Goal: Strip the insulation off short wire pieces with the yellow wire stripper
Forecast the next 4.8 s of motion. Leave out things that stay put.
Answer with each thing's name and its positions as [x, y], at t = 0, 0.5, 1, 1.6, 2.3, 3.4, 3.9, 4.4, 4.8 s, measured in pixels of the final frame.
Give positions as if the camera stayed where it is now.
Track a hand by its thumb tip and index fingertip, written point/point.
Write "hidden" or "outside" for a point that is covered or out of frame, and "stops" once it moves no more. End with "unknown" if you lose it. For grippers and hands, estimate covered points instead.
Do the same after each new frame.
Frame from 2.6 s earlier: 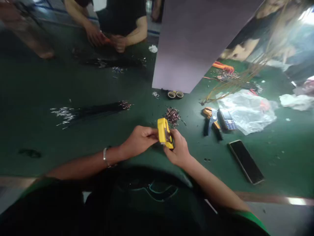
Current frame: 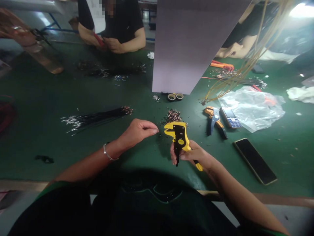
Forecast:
yellow wire stripper: [181, 139] [180, 142] [180, 144] [180, 145] [181, 147] [181, 149] [182, 144] [182, 141] [184, 143]
short black wire piece: [159, 132] [162, 135] [162, 136] [162, 137] [162, 139] [161, 140] [161, 137] stops
left hand: [157, 131]/[158, 132] [159, 135]/[162, 135] [160, 138]/[163, 136] [160, 139]/[163, 137] [159, 141]/[163, 139] [159, 140]/[160, 141] [160, 139]/[161, 140] stops
right hand: [181, 159]/[173, 152] [182, 164]/[173, 157] [183, 166]/[173, 159] [182, 167]/[173, 161] [179, 167]/[176, 163] [179, 169]/[179, 166] [183, 167]/[180, 162] [184, 164]/[180, 158] [187, 166]/[182, 159]

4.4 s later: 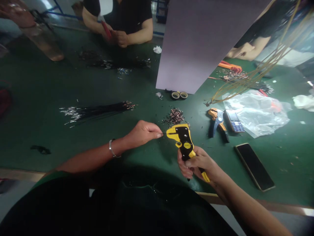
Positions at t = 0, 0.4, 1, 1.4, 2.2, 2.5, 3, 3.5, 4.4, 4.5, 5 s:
yellow wire stripper: [185, 142] [188, 144] [190, 142] [242, 131] [180, 136] [179, 136] [177, 133] [168, 134] [165, 136] stops
left hand: [162, 135]/[163, 138] [163, 136]/[163, 139] [163, 136]/[163, 137] [160, 131]/[160, 133] [160, 129]/[158, 130] [160, 130]/[158, 132] [162, 134]/[161, 137] [164, 137]/[163, 143] [162, 143]/[159, 146] [162, 143]/[161, 145] [163, 141]/[159, 144]
right hand: [186, 166]/[182, 159] [189, 168]/[185, 160] [190, 166]/[185, 159] [216, 146]/[212, 142] [178, 156]/[172, 145] [175, 156]/[170, 143] [172, 151]/[169, 140] [170, 146]/[168, 135] [171, 146]/[169, 141] [171, 146]/[170, 142] [171, 145]/[170, 143]

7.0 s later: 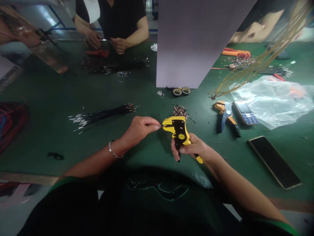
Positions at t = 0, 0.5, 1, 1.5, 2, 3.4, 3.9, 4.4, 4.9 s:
yellow wire stripper: [181, 134] [181, 134] [180, 136] [175, 135] [175, 135] [177, 133] [178, 132] [176, 132] [194, 120]
short black wire piece: [162, 127] [161, 127] [161, 127] [159, 125] [159, 126] [159, 127] [159, 126] [160, 128] [152, 118]
left hand: [160, 127]/[161, 127] [159, 128]/[161, 127] [159, 127]/[160, 127] [158, 126]/[158, 127] [157, 126]/[157, 127] [156, 127]/[156, 130] [157, 127]/[156, 129] [158, 128]/[156, 131] [151, 120]/[151, 122]
right hand: [181, 153]/[174, 147] [180, 153]/[176, 149] [177, 154]/[178, 150] [174, 153]/[176, 149] [174, 154]/[175, 150] [178, 151]/[176, 145] [179, 152]/[176, 146] [177, 150]/[175, 143] [189, 140]/[190, 133]

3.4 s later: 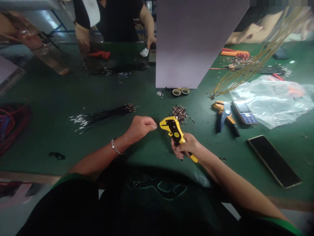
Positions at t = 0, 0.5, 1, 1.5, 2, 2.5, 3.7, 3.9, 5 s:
yellow wire stripper: [176, 132] [177, 131] [175, 132] [193, 120] [180, 129] [179, 133] [178, 136] [178, 137] [176, 136]
short black wire piece: [158, 127] [159, 126] [159, 127] [151, 118] [156, 122] [159, 123] [160, 128] stops
left hand: [156, 127]/[155, 129] [157, 126]/[156, 128] [157, 128]/[156, 131] [151, 120]/[150, 122] [153, 122]/[155, 126] [156, 125]/[158, 127] [159, 129]/[160, 129] [159, 129]/[161, 129] [157, 128]/[157, 129]
right hand: [177, 151]/[175, 144] [178, 151]/[175, 145] [176, 149]/[174, 142] [188, 139]/[188, 133] [178, 148]/[173, 138] [180, 154]/[170, 145] [176, 156]/[174, 153] [175, 156]/[175, 153] [173, 152]/[174, 149]

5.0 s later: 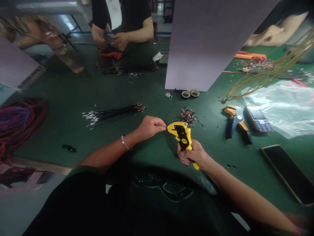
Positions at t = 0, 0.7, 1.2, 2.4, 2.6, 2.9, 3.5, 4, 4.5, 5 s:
yellow wire stripper: [183, 137] [187, 133] [185, 131] [174, 135] [173, 137] [173, 138] [172, 139] [175, 135] [183, 132] [189, 129]
short black wire piece: [167, 128] [164, 123] [165, 124] hidden hidden hidden hidden hidden [172, 134] [167, 125]
left hand: [163, 128]/[163, 129] [163, 124]/[161, 125] [165, 124]/[162, 125] [172, 138]/[168, 141] [174, 141]/[171, 141] [175, 143]/[173, 140] [175, 145]/[170, 142] [173, 139]/[172, 140] [172, 135]/[171, 135] [164, 126]/[166, 126]
right hand: [179, 153]/[179, 150] [181, 149]/[180, 142] [180, 151]/[176, 137] [177, 150]/[174, 137] [178, 150]/[176, 135] [179, 150]/[177, 135] [178, 150]/[175, 140] [178, 149]/[177, 146] [178, 147]/[178, 143] [190, 151]/[180, 139]

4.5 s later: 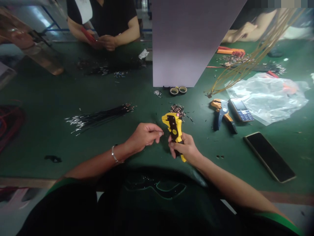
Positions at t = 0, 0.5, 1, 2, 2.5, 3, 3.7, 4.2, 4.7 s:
yellow wire stripper: [175, 130] [181, 127] [179, 136] [179, 140] [179, 140] [178, 142] [179, 140] stops
short black wire piece: [164, 133] [158, 125] [161, 130] stops
left hand: [164, 135]/[164, 134] [156, 125]/[158, 125] [160, 131]/[160, 131] [160, 133]/[161, 132] [160, 133]/[161, 133] stops
right hand: [171, 145]/[171, 141] [183, 148]/[172, 137] [183, 160]/[170, 149] [181, 162]/[172, 153] [178, 161]/[176, 157] [176, 162]/[176, 158] [178, 162]/[177, 158] [181, 161]/[177, 155] [181, 161]/[177, 153]

